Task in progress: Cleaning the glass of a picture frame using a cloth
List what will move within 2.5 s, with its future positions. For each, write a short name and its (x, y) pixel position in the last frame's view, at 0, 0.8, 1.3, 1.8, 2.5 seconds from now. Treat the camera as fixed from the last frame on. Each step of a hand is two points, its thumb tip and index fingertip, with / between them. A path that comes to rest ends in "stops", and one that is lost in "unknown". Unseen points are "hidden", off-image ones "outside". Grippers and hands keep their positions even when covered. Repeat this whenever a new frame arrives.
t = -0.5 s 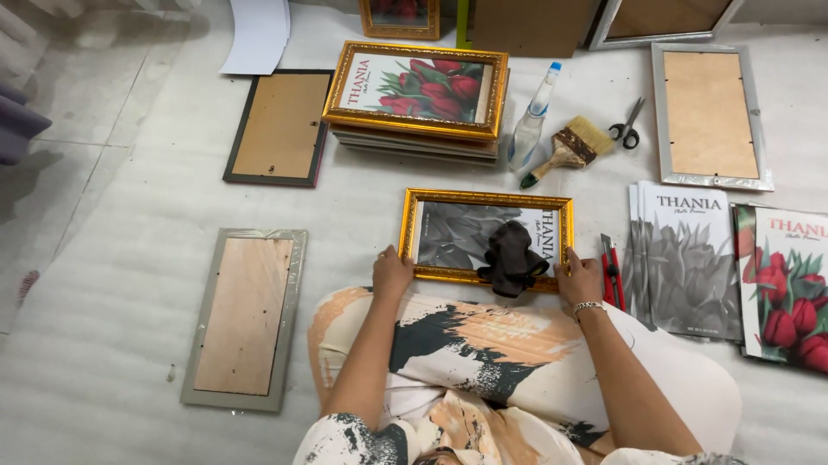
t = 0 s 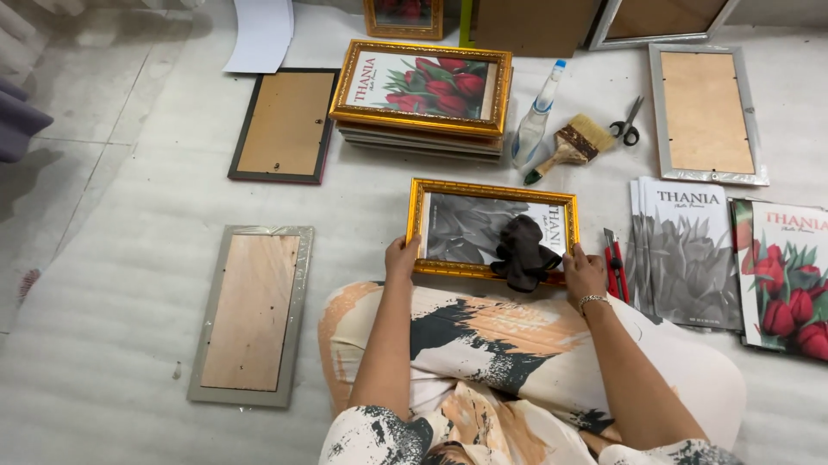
dark cleaning cloth: (523, 253) (438, 257) (510, 266) (472, 253) (470, 251)
left hand: (422, 234)/(411, 238) (395, 239)/(421, 239) (398, 233)/(409, 231) stops
right hand: (563, 253)/(575, 245) (419, 262)/(425, 236) (497, 272)/(493, 257) (448, 262)/(443, 255) (446, 270)/(434, 260)

